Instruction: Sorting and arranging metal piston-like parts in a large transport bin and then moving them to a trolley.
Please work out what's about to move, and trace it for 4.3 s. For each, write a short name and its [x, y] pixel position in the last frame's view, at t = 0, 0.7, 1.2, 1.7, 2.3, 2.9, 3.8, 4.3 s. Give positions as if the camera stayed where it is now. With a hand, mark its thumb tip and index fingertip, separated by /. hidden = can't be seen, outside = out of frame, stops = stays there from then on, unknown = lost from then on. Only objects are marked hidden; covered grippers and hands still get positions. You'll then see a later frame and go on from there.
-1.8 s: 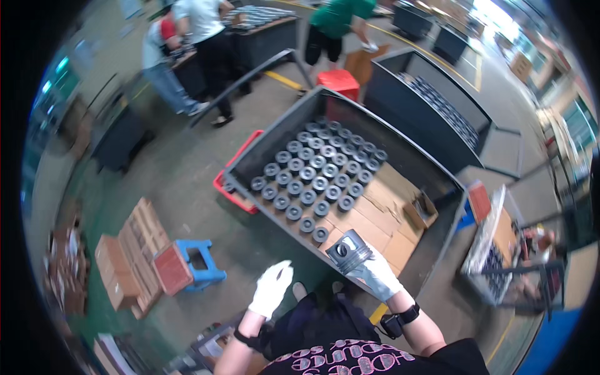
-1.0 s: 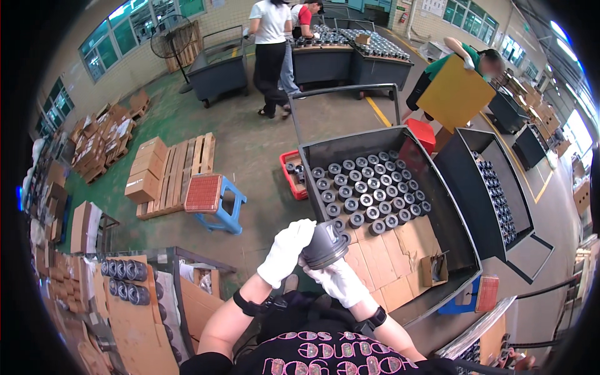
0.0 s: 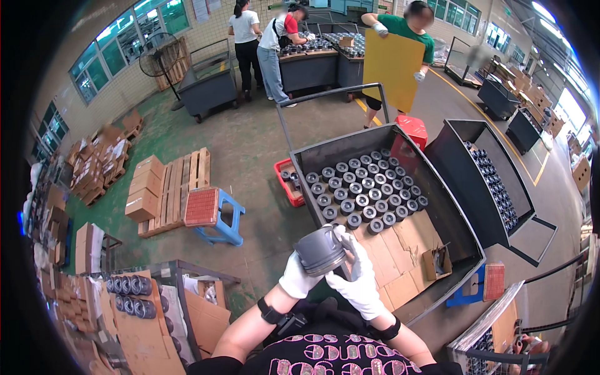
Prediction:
grey metal piston: [321, 251] [363, 259] [364, 263] [366, 284] [366, 273] stops
grey metal piston: [343, 239] [343, 239] [343, 239] [343, 239] [342, 244] [380, 236] [366, 239] [341, 243]
left hand: [310, 242]/[329, 230] [358, 275]/[353, 238] [326, 272]/[321, 249] [280, 263]/[281, 253] [274, 265]/[274, 258] [345, 240]/[343, 235] [343, 237]/[344, 223] [327, 236]/[347, 230]
right hand: [326, 274]/[346, 236] [376, 247]/[360, 240] [366, 270]/[363, 264] [369, 291]/[368, 289] [336, 256]/[339, 252] [380, 257]/[383, 243] [362, 249]/[372, 227] [346, 263]/[367, 229]

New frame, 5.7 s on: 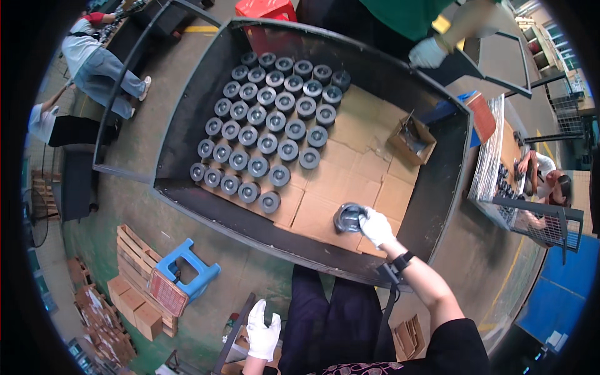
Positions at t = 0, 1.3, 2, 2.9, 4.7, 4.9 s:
grey metal piston: [350, 218] [294, 287] [377, 295] [363, 242] [305, 236] [309, 234]
small open cardboard box: [412, 141] [412, 141] [412, 141] [412, 141] [405, 146] [397, 168]
left hand: [276, 315]/[264, 301] [262, 280]/[279, 264] [389, 329]/[387, 279] [384, 247]/[377, 205] [320, 241]/[308, 212] [323, 238]/[312, 207]
right hand: [362, 216]/[362, 210] [306, 276]/[295, 269] [404, 288]/[391, 277] [400, 246]/[387, 232] [399, 164]/[396, 165] [393, 173]/[393, 171]

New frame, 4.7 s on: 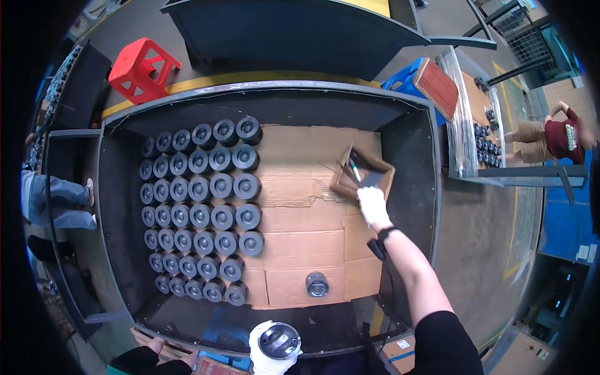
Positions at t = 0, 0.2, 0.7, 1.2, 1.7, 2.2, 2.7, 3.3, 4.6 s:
grey metal piston: [278, 341] [280, 338] [288, 347] outside outside outside outside hidden hidden
small open cardboard box: [363, 175] [361, 208] stops
black marker pen: hidden hidden [350, 205] [362, 350] outside hidden outside outside hidden
left hand: [293, 348]/[269, 326] [294, 344]/[270, 322] [299, 350]/[280, 333] outside/[374, 365] unknown
right hand: [362, 196]/[360, 198] [358, 211]/[358, 205] [353, 201]/[355, 203] [353, 363]/[357, 353] outside outside outside outside [353, 241]/[350, 253]

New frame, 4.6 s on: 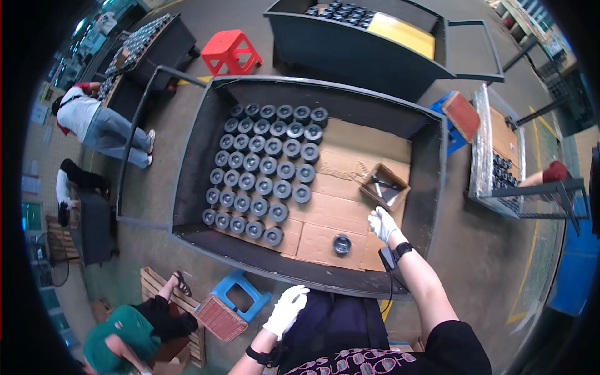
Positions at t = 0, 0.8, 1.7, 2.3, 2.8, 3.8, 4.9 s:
grey metal piston: [302, 193] [316, 201] [315, 358] [271, 374] outside [331, 306] [350, 225]
small open cardboard box: [384, 187] [384, 187] [384, 187] [384, 187] [384, 187] [384, 187] [396, 176]
left hand: [305, 299]/[306, 290] [285, 303]/[284, 296] [294, 371]/[290, 360] outside outside/[264, 362] [332, 325]/[311, 309] [281, 303]/[274, 292]
right hand: [377, 206]/[373, 214] [317, 210]/[317, 205] [329, 359]/[309, 325] outside/[256, 357] outside [331, 305]/[320, 293] [377, 203]/[381, 196]

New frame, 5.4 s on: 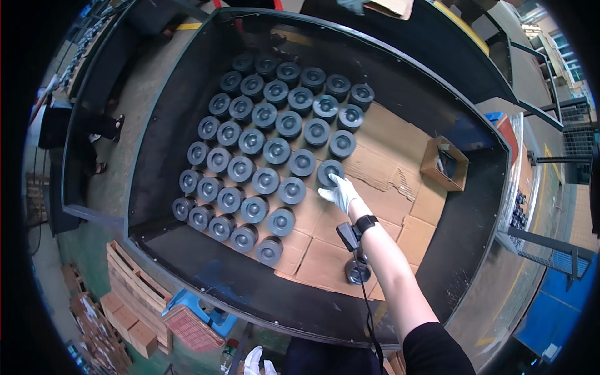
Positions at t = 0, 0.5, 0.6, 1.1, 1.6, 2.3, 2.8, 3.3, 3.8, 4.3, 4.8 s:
grey metal piston: [330, 172] [366, 273] [381, 337] hidden hidden hidden outside [385, 223] stops
grey metal piston: [281, 221] [281, 221] [281, 221] [281, 221] [281, 221] [281, 221] [281, 221] [281, 221] [281, 221] [300, 233] outside
left hand: [268, 362]/[261, 349] [295, 374]/[285, 367] outside/[299, 374] outside outside unknown
right hand: [331, 177]/[331, 173] [371, 280]/[363, 261] [386, 326]/[377, 303] outside outside outside outside/[368, 357] [393, 225]/[394, 216] [320, 232]/[329, 221] [308, 240]/[306, 226] outside/[409, 353]

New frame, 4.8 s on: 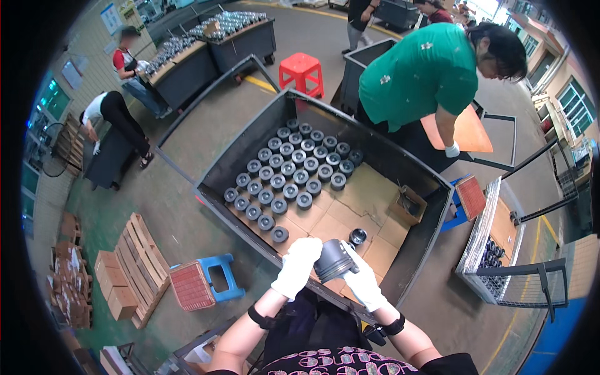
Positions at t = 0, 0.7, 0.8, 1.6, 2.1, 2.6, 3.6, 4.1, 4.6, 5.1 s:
grey metal piston: [333, 260] [337, 278] [330, 280] [344, 281] [370, 279] [370, 256] [370, 222] hidden hidden hidden
grey metal piston: [279, 234] [279, 234] [279, 234] [279, 234] [279, 234] [279, 234] [281, 234] [308, 242] [334, 302] [327, 303]
left hand: [316, 252]/[319, 244] [310, 289]/[316, 259] [307, 283]/[315, 258] [346, 287]/[329, 256] [286, 295]/[278, 273] [233, 296]/[227, 287] [243, 309]/[237, 302] [267, 285]/[262, 276] [317, 279]/[324, 272] [304, 292]/[310, 268]
right hand: [339, 269]/[344, 244] [346, 279]/[351, 246] [342, 285]/[350, 251] [360, 256]/[337, 248] [371, 282]/[365, 278] [380, 232]/[378, 232] [280, 245]/[282, 240] [316, 258]/[313, 250] [336, 301]/[338, 272] [337, 299]/[349, 267]

